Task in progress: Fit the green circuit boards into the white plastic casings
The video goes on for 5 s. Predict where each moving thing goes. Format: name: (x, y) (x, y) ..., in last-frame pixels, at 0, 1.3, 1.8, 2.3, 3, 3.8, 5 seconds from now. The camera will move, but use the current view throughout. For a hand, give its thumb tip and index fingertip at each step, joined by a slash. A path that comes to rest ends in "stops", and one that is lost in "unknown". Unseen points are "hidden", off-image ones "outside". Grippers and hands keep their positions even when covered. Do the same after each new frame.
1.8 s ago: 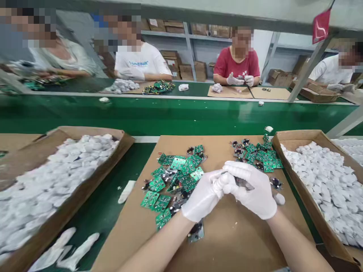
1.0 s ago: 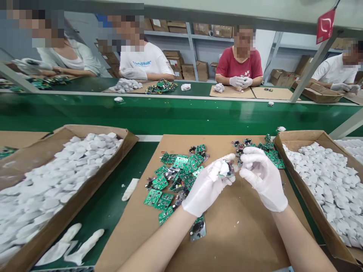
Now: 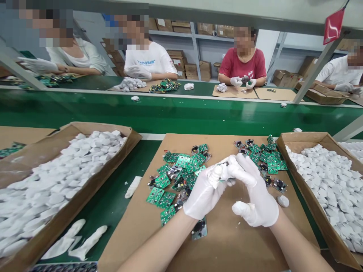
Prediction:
green circuit board: (229, 174) (235, 184) (231, 184) stops
white plastic casing: hidden (229, 183) (229, 187) (228, 186) (234, 175) stops
left hand: (221, 165)/(228, 181) (236, 175)/(235, 183) (233, 178)/(239, 180) (224, 173)/(236, 176) (223, 163)/(235, 177) (229, 170)/(230, 185) (229, 169)/(234, 183)
right hand: (230, 215)/(229, 165) (225, 190)/(218, 185) unknown

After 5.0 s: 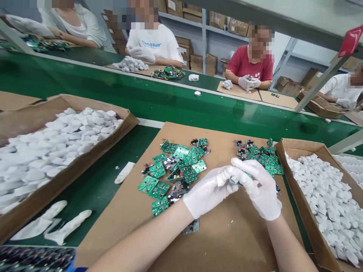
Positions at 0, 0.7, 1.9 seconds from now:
green circuit board: (234, 180) (233, 182) (231, 161)
left hand: (233, 166)/(236, 181) (238, 168)/(233, 184) (232, 165)/(234, 157)
right hand: (241, 175)/(236, 158) (240, 183)/(239, 155) (234, 181)/(239, 156)

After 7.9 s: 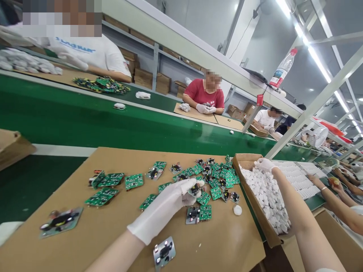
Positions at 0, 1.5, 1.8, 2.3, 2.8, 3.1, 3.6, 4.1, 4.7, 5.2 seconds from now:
green circuit board: (196, 190) (198, 191) (196, 192) (197, 192) (198, 192) (197, 193) (184, 183) (191, 179) (191, 181) (194, 182)
white plastic casing: hidden hidden hidden hidden hidden (247, 174) (225, 173) (204, 173) (209, 179) (212, 180)
left hand: (198, 189)/(202, 184) (203, 187)/(200, 186) (203, 190)/(200, 188) (203, 194)/(200, 187) (202, 188)/(201, 189) (201, 184)/(199, 190) (185, 174)/(188, 179) (189, 174)/(195, 169) (186, 175)/(196, 170) (191, 176)/(198, 169)
right hand: (254, 165)/(255, 164) (264, 170)/(264, 168) (266, 174)/(266, 173) (268, 177)/(269, 176) (277, 167)/(270, 166) (248, 177)/(241, 161) (207, 165)/(206, 163) (209, 178)/(208, 168) (211, 166)/(201, 175) (200, 179)/(199, 177)

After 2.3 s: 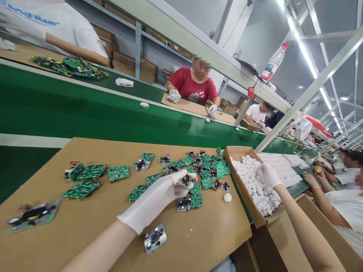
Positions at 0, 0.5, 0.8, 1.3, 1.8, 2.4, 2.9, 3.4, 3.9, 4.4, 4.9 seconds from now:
green circuit board: (187, 181) (188, 181) (187, 182) (173, 173) (181, 170) (181, 172) (184, 171) (183, 173) (183, 175) stops
white plastic casing: hidden hidden (236, 163) (215, 164) (195, 164) (199, 169) (202, 170) (195, 171) (186, 172) (181, 178) (184, 181)
left hand: (193, 182)/(190, 176) (192, 177)/(191, 178) (191, 174)/(189, 179) (175, 165)/(178, 170) (178, 165)/(185, 160) (175, 166)/(186, 161) (181, 166)/(188, 160) (184, 167)/(192, 162) (185, 167)/(191, 161) (189, 171)/(193, 165) (192, 174)/(192, 168)
right hand: (257, 168)/(258, 167) (265, 158)/(259, 158) (237, 166)/(231, 151) (197, 156)/(197, 155) (199, 169)/(198, 159) (201, 157)/(191, 165) (190, 169)/(189, 167) (187, 172)/(182, 165) (189, 172)/(182, 164) (187, 171)/(183, 169) (191, 167)/(185, 174)

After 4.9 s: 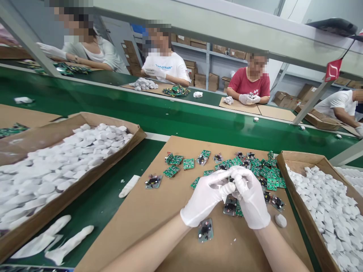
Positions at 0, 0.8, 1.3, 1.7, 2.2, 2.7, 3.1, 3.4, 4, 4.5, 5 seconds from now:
green circuit board: (231, 182) (237, 191) (237, 192) (234, 194) (232, 195) (237, 200) (234, 199) (238, 198) (238, 197) (230, 183) (229, 177)
white plastic casing: (230, 187) (235, 186) (236, 187) (233, 186) (232, 188) (230, 197) (228, 195) (230, 195) (230, 195) (243, 184) (248, 179)
left hand: (238, 183)/(239, 173) (241, 184)/(242, 187) (239, 185)/(245, 177) (236, 183)/(238, 193) (234, 185)/(236, 193) (238, 193)/(225, 205) (236, 189)/(227, 202) (241, 195)/(225, 206) (236, 190)/(227, 205) (223, 175)/(220, 192) (221, 169)/(219, 182)
right hand: (237, 174)/(232, 179) (243, 175)/(229, 179) (242, 174)/(233, 173) (236, 177)/(229, 173) (237, 185)/(227, 176) (223, 205)/(227, 179) (225, 206)/(234, 176) (224, 210)/(236, 177) (221, 207)/(237, 175) (263, 179)/(252, 149) (249, 188)/(244, 155)

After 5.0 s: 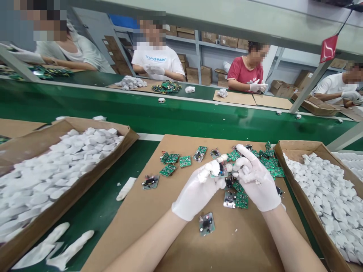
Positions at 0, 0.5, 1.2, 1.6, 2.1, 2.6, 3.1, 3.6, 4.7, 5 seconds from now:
green circuit board: (223, 172) (226, 175) (226, 182) (224, 183) (226, 184) (230, 186) (232, 186) (234, 186) (222, 190) (225, 192)
white plastic casing: (244, 172) (234, 173) (223, 179) (221, 179) (224, 179) (222, 185) (224, 184) (227, 181) (225, 185) (229, 184)
left hand: (214, 164)/(214, 177) (224, 170)/(227, 176) (223, 173)/(217, 192) (227, 175)/(217, 194) (219, 176)/(213, 193) (224, 187)/(224, 188) (232, 178)/(227, 190) (223, 171)/(225, 191) (223, 179)/(228, 191) (221, 178)/(222, 196)
right hand: (245, 180)/(239, 148) (247, 160)/(241, 147) (235, 180)/(235, 155) (234, 196)/(230, 172) (223, 195)/(240, 157) (217, 197)/(227, 162) (219, 193)/(227, 162) (223, 190)/(227, 162) (226, 191)/(219, 174) (240, 192)/(231, 151)

